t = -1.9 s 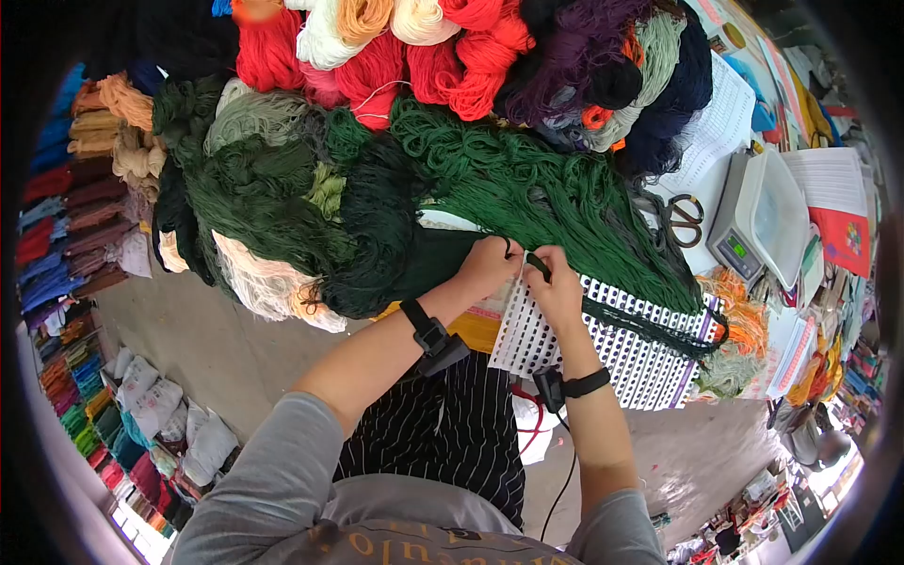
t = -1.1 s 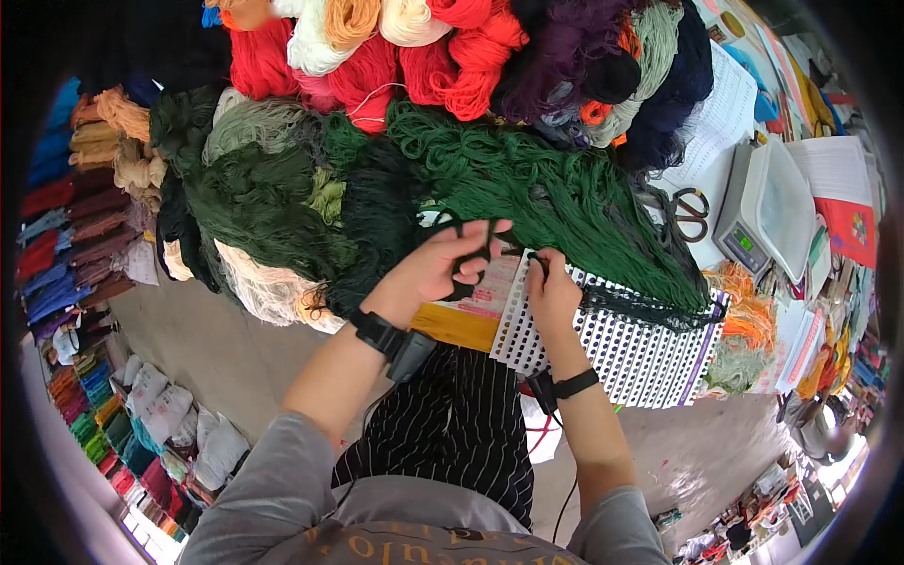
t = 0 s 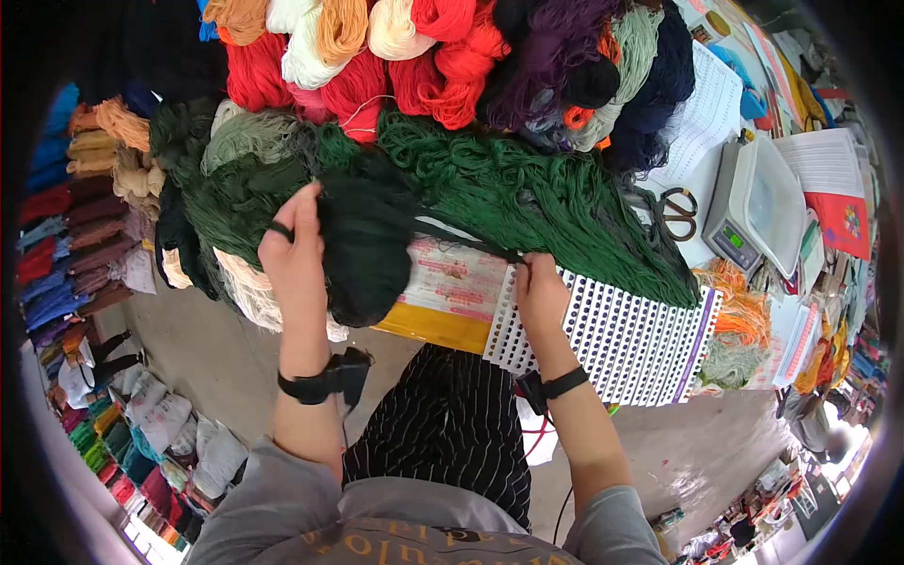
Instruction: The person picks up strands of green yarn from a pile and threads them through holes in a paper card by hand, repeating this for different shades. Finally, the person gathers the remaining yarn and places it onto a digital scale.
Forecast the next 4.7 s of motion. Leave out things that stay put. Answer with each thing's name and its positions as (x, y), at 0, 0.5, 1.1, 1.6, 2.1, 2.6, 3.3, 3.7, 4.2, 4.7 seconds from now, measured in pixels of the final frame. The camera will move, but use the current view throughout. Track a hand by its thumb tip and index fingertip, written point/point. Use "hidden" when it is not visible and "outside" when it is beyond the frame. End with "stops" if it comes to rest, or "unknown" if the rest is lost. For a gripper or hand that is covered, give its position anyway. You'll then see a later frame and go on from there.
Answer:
large dark green yarn hank: (367, 240) (390, 240) (390, 243) (390, 233) (258, 346) (186, 492) (369, 281) (434, 342) (594, 479) (645, 498)
small bunch of dark green yarn strands: (459, 237) (496, 254) (501, 255) (505, 253) hidden hidden hidden hidden hidden hidden
small bunch of dark green yarn strands: hidden hidden hidden hidden hidden outside hidden hidden (794, 241) (819, 274)
left hand: (308, 200)/(317, 190) (476, 258)/(477, 246) (482, 261)/(492, 246) (488, 246)/(484, 239) (275, 274)/(445, 289) (183, 487)/outside (248, 256)/(260, 273) (276, 295)/(327, 310) (351, 521)/(518, 527) (728, 470)/(738, 401)
right hand: (521, 269)/(529, 260) (524, 272)/(536, 263) (510, 271)/(530, 254) (513, 273)/(532, 254) (569, 375)/(570, 345) outside/(461, 546) unknown

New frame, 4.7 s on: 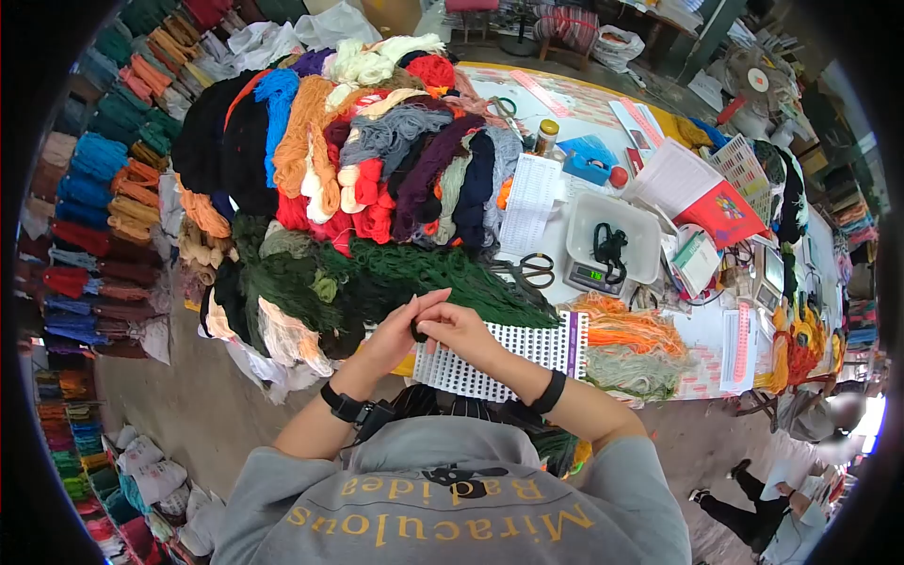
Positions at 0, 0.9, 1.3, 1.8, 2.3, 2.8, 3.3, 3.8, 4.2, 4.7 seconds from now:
large dark green yarn hank: (381, 299) (347, 315) (355, 315) (388, 320) (383, 322) (347, 330) (311, 335) (309, 333) (265, 293) (356, 306)
small bunch of dark green yarn strands: (609, 250) (609, 250) (609, 250) (609, 252) (599, 257) (390, 343) (363, 340) (380, 337) (591, 378) (496, 341)
left hand: (413, 296)/(443, 293) (387, 308)/(421, 312) (393, 304)/(426, 314) (349, 299)/(387, 305) (369, 298)/(407, 311) (380, 314)/(419, 310) (277, 302)/(289, 308) (294, 304)/(312, 298) (179, 278)/(191, 267) (406, 309)/(418, 321)
right hand: (422, 325)/(419, 323) (410, 336)/(409, 344) (426, 345)/(422, 351) (604, 294)/(612, 287) (553, 281)/(550, 287) (396, 333)/(401, 338) (395, 354)/(412, 358) (416, 309)/(407, 317) (685, 372)/(678, 368) (441, 321)/(445, 316)

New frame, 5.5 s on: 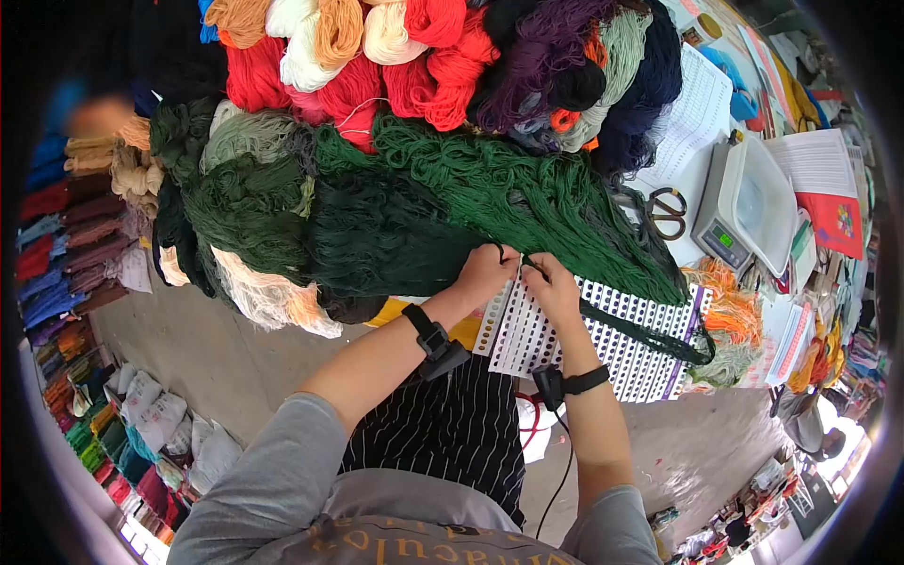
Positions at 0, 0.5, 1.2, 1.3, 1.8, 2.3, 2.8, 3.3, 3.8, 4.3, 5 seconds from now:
large dark green yarn hank: (393, 240) (387, 236) (394, 236) (393, 236) (395, 217) (395, 233) (396, 230) (393, 232) (373, 219) (347, 326) (309, 364)
small bunch of dark green yarn strands: (636, 331) (634, 324) (624, 310) (622, 309) (481, 242) (518, 259) (515, 262) (513, 260) (496, 251) hidden hidden
left hand: (516, 261)/(519, 263) (503, 245)/(502, 257) (517, 268)/(524, 257) (513, 265)/(511, 255) (381, 205)/(400, 212) (504, 260)/(503, 248) (497, 260)/(501, 249) (494, 266)/(493, 257) (448, 242)/(447, 228) (438, 264)/(574, 270) (312, 325)/(355, 397)
right hand: (527, 268)/(531, 263) (524, 270)/(537, 257) (531, 270)/(538, 259) (524, 272)/(529, 257) (518, 271)/(524, 257) (532, 274)/(544, 266) (512, 272)/(529, 256) (513, 272)/(530, 258) (513, 273)/(530, 257) (567, 356)/(557, 329) (762, 478)/(738, 477)

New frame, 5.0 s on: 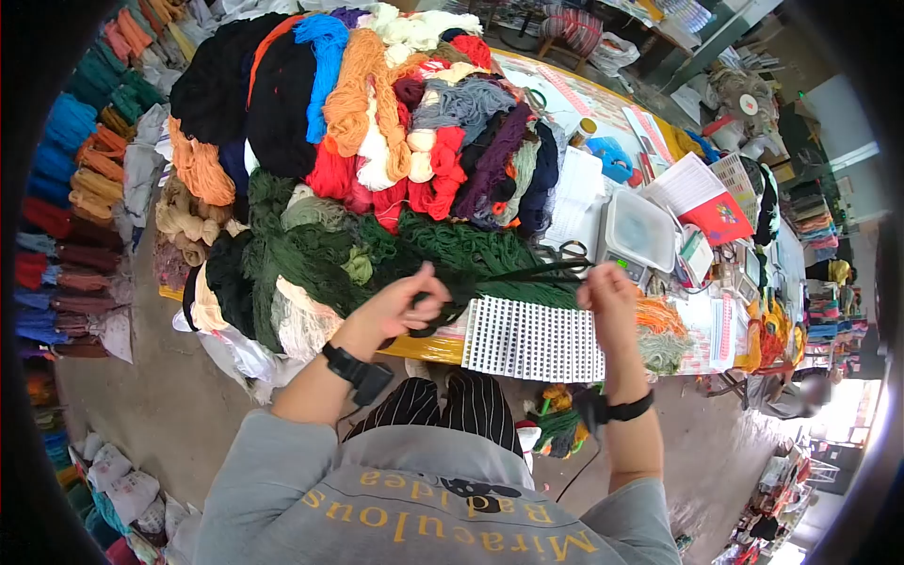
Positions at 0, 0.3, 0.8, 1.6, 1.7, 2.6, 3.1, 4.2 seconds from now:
large dark green yarn hank: (417, 282) (377, 306) (412, 298) (526, 305) (539, 305) (476, 306) (468, 307) (548, 277)
small bunch of dark green yarn strands: (530, 273) (627, 237) (718, 213) (650, 244) stops
left hand: (422, 264)/(436, 294) (303, 293)/(310, 306) (335, 287)/(355, 293) (506, 269)/(547, 264) (517, 270)/(560, 267) (513, 286)/(548, 298) (549, 294)/(556, 312) (509, 273)/(562, 275)
right hand: (595, 270)/(588, 277) (787, 208)/(775, 204) (793, 198)/(785, 195) (631, 286)/(628, 278) (609, 309)/(606, 301) (586, 303)/(577, 307) (576, 338)/(565, 328) (639, 279)/(642, 273)

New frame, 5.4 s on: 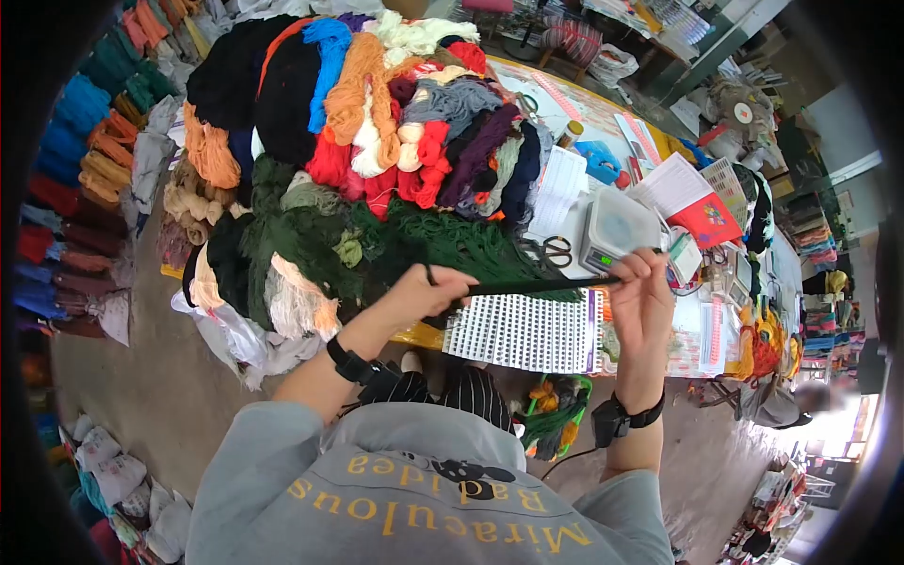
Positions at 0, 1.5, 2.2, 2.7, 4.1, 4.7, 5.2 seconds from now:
large dark green yarn hank: (395, 275) (394, 273) (390, 268) (391, 267) (395, 252) (397, 261) (397, 263)
small bunch of dark green yarn strands: (544, 285) (540, 295) (540, 293) (538, 292) (465, 269) (469, 274) (473, 276)
left hand: (462, 288)/(473, 285) (468, 287)/(466, 290) (457, 279)/(456, 279) (462, 275)/(461, 282) (441, 261)/(434, 262) (459, 282)/(460, 274) (462, 287)/(463, 280)
right hand: (668, 255)/(649, 264) (478, 287)/(480, 285) (475, 290)/(481, 282) (473, 289)/(480, 283) (484, 291)/(486, 286) (468, 293)/(478, 281) (471, 293)/(479, 281)

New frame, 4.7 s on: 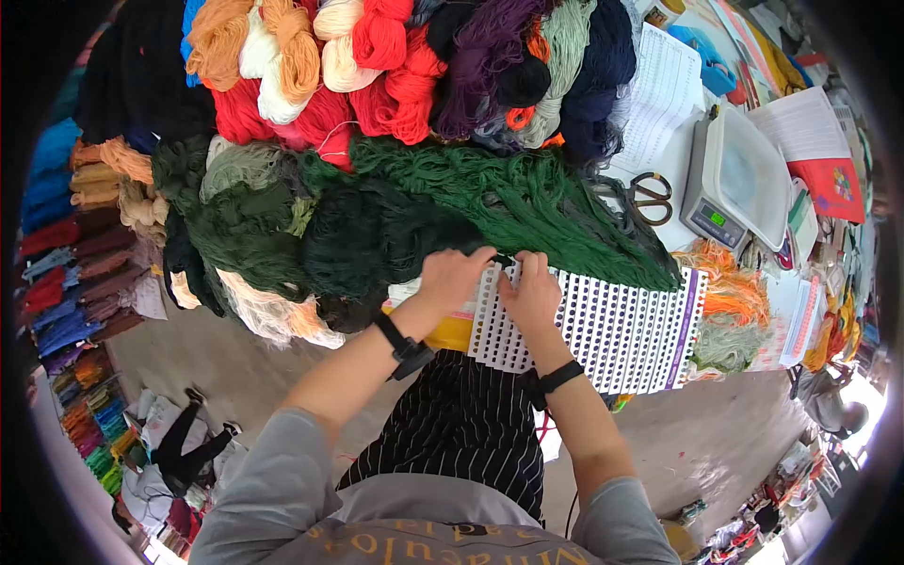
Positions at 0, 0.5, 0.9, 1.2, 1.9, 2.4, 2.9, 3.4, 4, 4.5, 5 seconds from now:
large dark green yarn hank: (381, 240) (385, 238) (345, 241) (281, 305) (217, 431) (231, 429) (200, 487) (220, 513) (323, 563) (449, 413) (402, 314)
small bunch of dark green yarn strands: hidden hidden hidden hidden hidden hidden hidden outside (619, 549) hidden hidden
left hand: (489, 264)/(490, 249) (496, 268)/(497, 255) (456, 217)/(498, 236) (334, 239)/(462, 212) (228, 446)/(387, 451) (273, 453)/(409, 480) (161, 511)/outside (215, 545)/outside outside (386, 342)/(457, 354) (284, 318)/(310, 311)
right hand: (506, 277)/(522, 258) (509, 278)/(523, 258) (507, 283)/(521, 264) (535, 326)/(535, 310) (487, 493)/(464, 472) (451, 524)/(443, 496) outside outside outside/(611, 540) unknown

